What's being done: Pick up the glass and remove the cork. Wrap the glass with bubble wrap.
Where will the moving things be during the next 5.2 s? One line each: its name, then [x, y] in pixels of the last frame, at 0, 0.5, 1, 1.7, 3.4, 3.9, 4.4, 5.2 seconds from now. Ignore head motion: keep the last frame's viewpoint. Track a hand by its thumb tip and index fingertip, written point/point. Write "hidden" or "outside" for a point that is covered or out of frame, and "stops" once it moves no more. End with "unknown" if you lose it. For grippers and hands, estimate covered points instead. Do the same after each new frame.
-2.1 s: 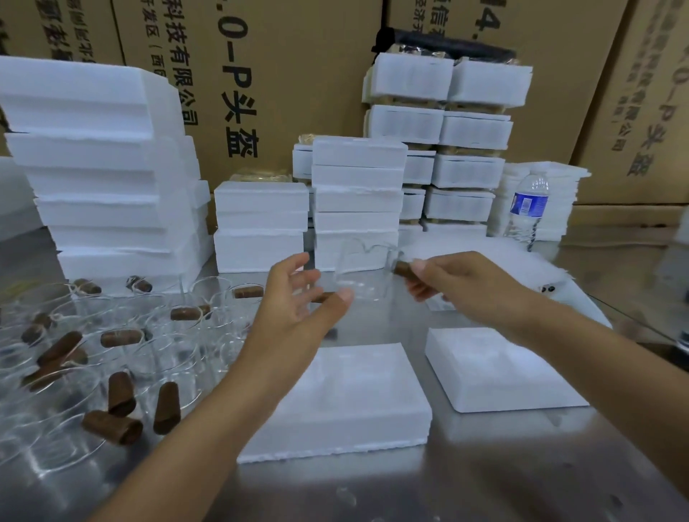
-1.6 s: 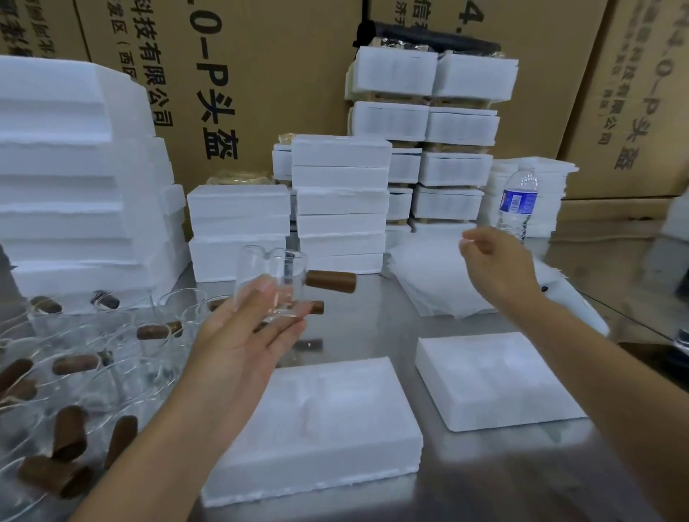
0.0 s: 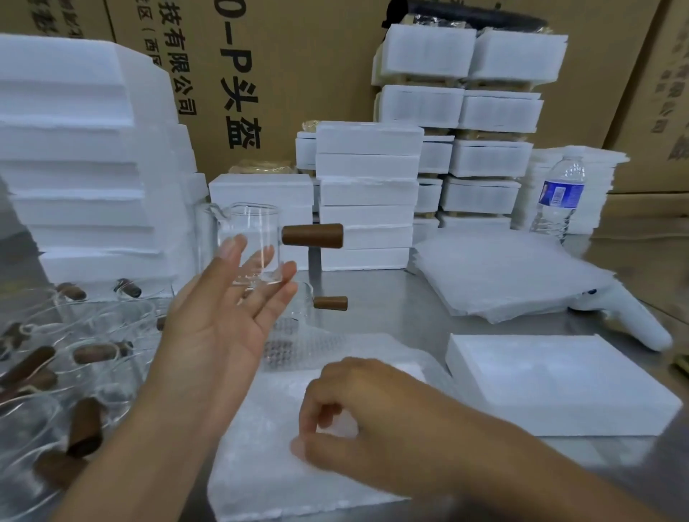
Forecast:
glass cup with wooden handle: [248, 243] [332, 283] [458, 231] [441, 245] [431, 245] [402, 275] [370, 285] [361, 289]
bubble wrap sheet: [323, 393] [344, 393] [347, 377] [346, 350] [435, 285] [455, 319] [420, 297] [423, 233]
left hand: [233, 248]/[252, 239] [347, 306]/[332, 256] [397, 332]/[388, 319] [356, 306]/[360, 316] [332, 281]/[333, 264] [388, 329]/[387, 287] [366, 277]/[378, 262] [356, 273]/[368, 263]
right hand: [279, 437]/[292, 433] [396, 322]/[374, 308] [468, 268]/[458, 276] [463, 277]/[450, 291] [437, 312]/[451, 312] unknown

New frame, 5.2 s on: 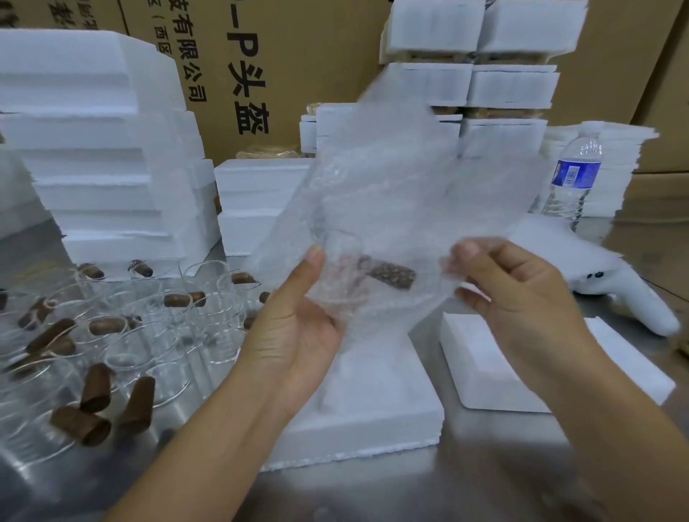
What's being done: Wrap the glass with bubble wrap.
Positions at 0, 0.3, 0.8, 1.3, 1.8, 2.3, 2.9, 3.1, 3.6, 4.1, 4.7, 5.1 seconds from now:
glass cup with wooden handle: [336, 266] [388, 299] [355, 274] [375, 289] [359, 297] [372, 311] [364, 314] [361, 310] [364, 310] [358, 314] [375, 327] [372, 330]
bubble wrap sheet: [393, 210] [447, 242] [384, 214] [404, 225] [405, 241] [435, 267] [405, 284] [387, 283] [366, 306] [365, 301] [379, 320] [375, 329]
left hand: [331, 250]/[344, 241] [398, 301]/[394, 261] [342, 260]/[349, 241] [379, 293]/[367, 264] [378, 307]/[371, 256] [408, 331]/[398, 296] [403, 326]/[397, 295] [391, 315]/[389, 297] [407, 335]/[397, 255] [406, 331]/[385, 296] [411, 360]/[400, 264] [408, 351]/[402, 292]
right hand: [463, 252]/[444, 255] [496, 232]/[472, 227] [420, 281]/[402, 264] [436, 272]/[425, 267] [441, 247]/[405, 277] [409, 303]/[420, 324] [454, 249]/[433, 272] [466, 260]/[443, 218] [417, 293]/[376, 331] [412, 284]/[398, 247] [381, 317]/[382, 319] [387, 297]/[389, 293]

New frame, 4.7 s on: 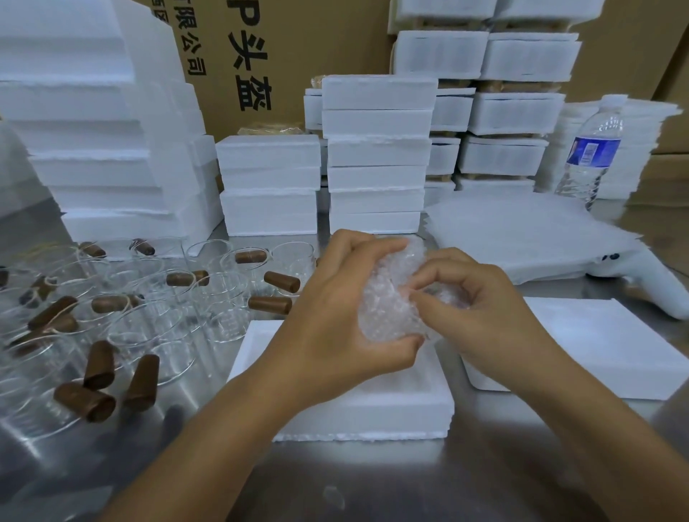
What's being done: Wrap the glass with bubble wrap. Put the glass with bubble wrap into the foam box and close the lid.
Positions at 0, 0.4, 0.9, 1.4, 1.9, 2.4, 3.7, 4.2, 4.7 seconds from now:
glass cup with wooden handle: [392, 301] [390, 303] [373, 274] [420, 276] [516, 266] [500, 291] [476, 310] stops
bubble wrap sheet: [396, 293] [394, 301] [378, 270] [426, 275] [524, 265] [508, 290] [492, 309] stops
white foam box lid: [350, 387] [350, 387] [350, 387] [350, 387] [350, 387] [350, 387] [350, 387] [296, 357] [591, 22]
white foam box base: [576, 348] [576, 348] [576, 348] [576, 348] [565, 351] [520, 349] [506, 351] stops
left hand: [423, 339]/[412, 241] [421, 330]/[415, 269] [392, 284]/[369, 245] [436, 297]/[361, 192] [536, 382]/[535, 333] [475, 341]/[481, 320] [474, 346]/[450, 245] [411, 354]/[454, 297] [552, 135]/[484, 65]
right hand: [392, 295]/[393, 297] [400, 273]/[401, 270] [446, 222]/[424, 263] [464, 231]/[465, 254] [558, 217]/[552, 235] [523, 244]/[532, 260] [507, 265]/[513, 261] [538, 251]/[543, 235] [545, 202]/[519, 211]

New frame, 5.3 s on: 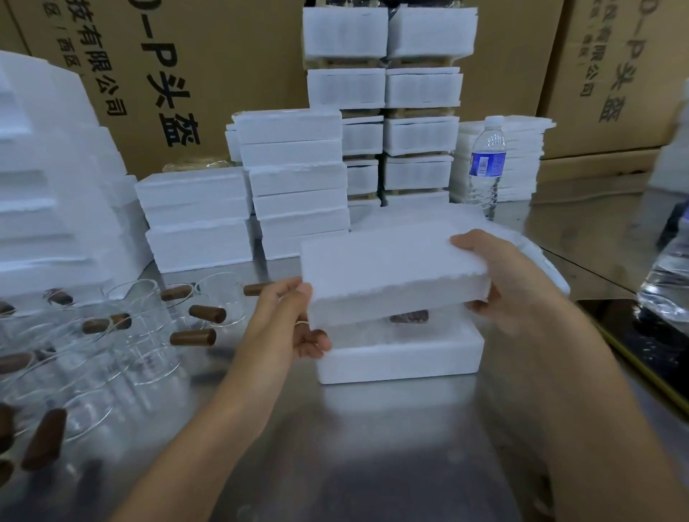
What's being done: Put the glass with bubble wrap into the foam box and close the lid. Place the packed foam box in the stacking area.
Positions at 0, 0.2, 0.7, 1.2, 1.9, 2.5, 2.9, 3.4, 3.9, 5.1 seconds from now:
white foam box lid: [394, 272] [394, 284] [398, 294] [399, 298] [398, 304] [350, 290] [272, 271] [244, 187] hidden [293, 71]
white foam box base: [399, 350] [399, 350] [399, 350] [399, 350] [388, 356] [328, 348] [237, 329] [205, 239] hidden [298, 103]
left hand: [305, 282]/[313, 282] [294, 290]/[318, 286] [300, 298]/[316, 300] [316, 314]/[318, 264] [320, 298]/[326, 340] [287, 279]/[284, 285] [206, 265]/[202, 261] [73, 273]/[155, 246] unknown
right hand: [446, 240]/[456, 246] [443, 253]/[457, 262] [439, 264]/[451, 275] [431, 272]/[433, 273] [429, 279]/[432, 282] [399, 264]/[378, 265] [349, 276]/[336, 284] [309, 189]/[308, 194] unknown

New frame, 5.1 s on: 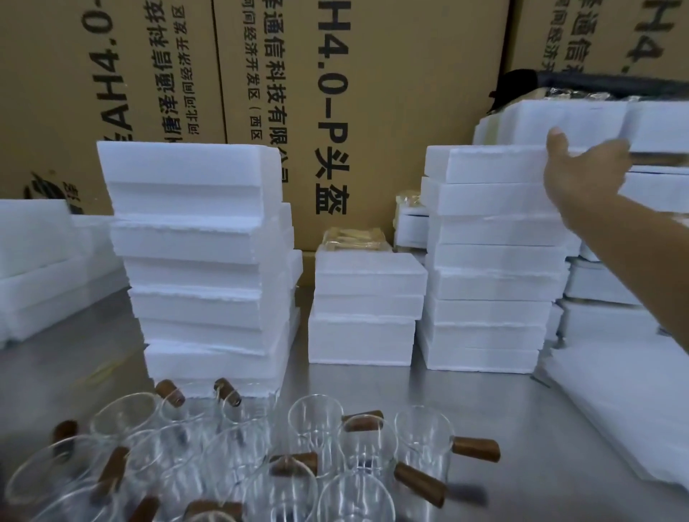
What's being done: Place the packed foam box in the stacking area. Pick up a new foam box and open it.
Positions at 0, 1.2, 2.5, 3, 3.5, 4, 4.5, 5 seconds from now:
white foam box upper half: [370, 272] hidden hidden hidden hidden outside outside outside
white foam box lower half: [368, 305] [368, 305] hidden hidden hidden outside outside outside

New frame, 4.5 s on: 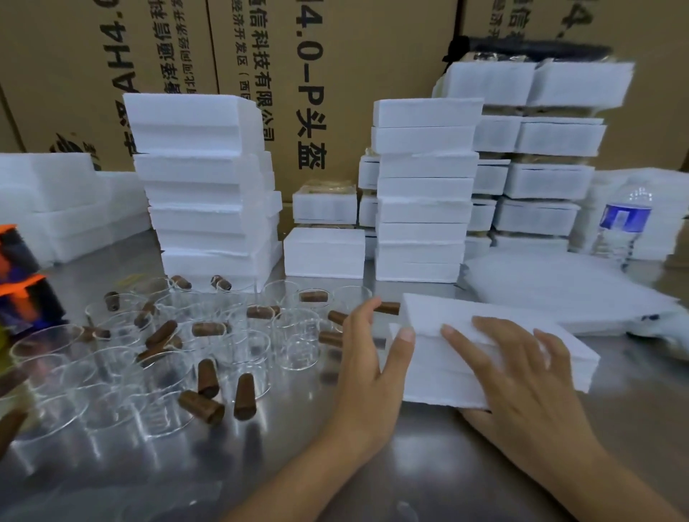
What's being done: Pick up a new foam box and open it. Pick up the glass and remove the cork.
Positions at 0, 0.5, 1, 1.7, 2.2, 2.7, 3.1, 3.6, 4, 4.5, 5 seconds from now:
white foam box upper half: [495, 334] [480, 331] [488, 322] [530, 307] [432, 303] [419, 366] [403, 386] [402, 394] stops
white foam box lower half: [479, 379] [473, 383] [579, 413] stops
glass cup with wooden handle: [350, 305] [350, 305] [350, 305] [350, 305] [350, 305] [350, 305] [350, 305] [349, 305] [381, 273] [367, 287] [338, 284]
left hand: [412, 326]/[389, 295] [406, 329]/[384, 307] [416, 341]/[414, 339] [465, 352]/[422, 330] [364, 303]/[378, 299] [349, 325]/[353, 305] [338, 345]/[353, 312] [327, 343]/[342, 310] [329, 310]/[331, 289] [360, 286]/[362, 264] [325, 281]/[344, 279]
right hand: [458, 390]/[450, 318] [555, 316]/[584, 308] [555, 309]/[535, 306] [576, 298]/[623, 276] [407, 359]/[442, 274] [358, 417]/[348, 360] [354, 360]/[354, 303] [383, 313]/[384, 300] [415, 278]/[422, 287] [419, 306]/[408, 319] [518, 279]/[522, 271]

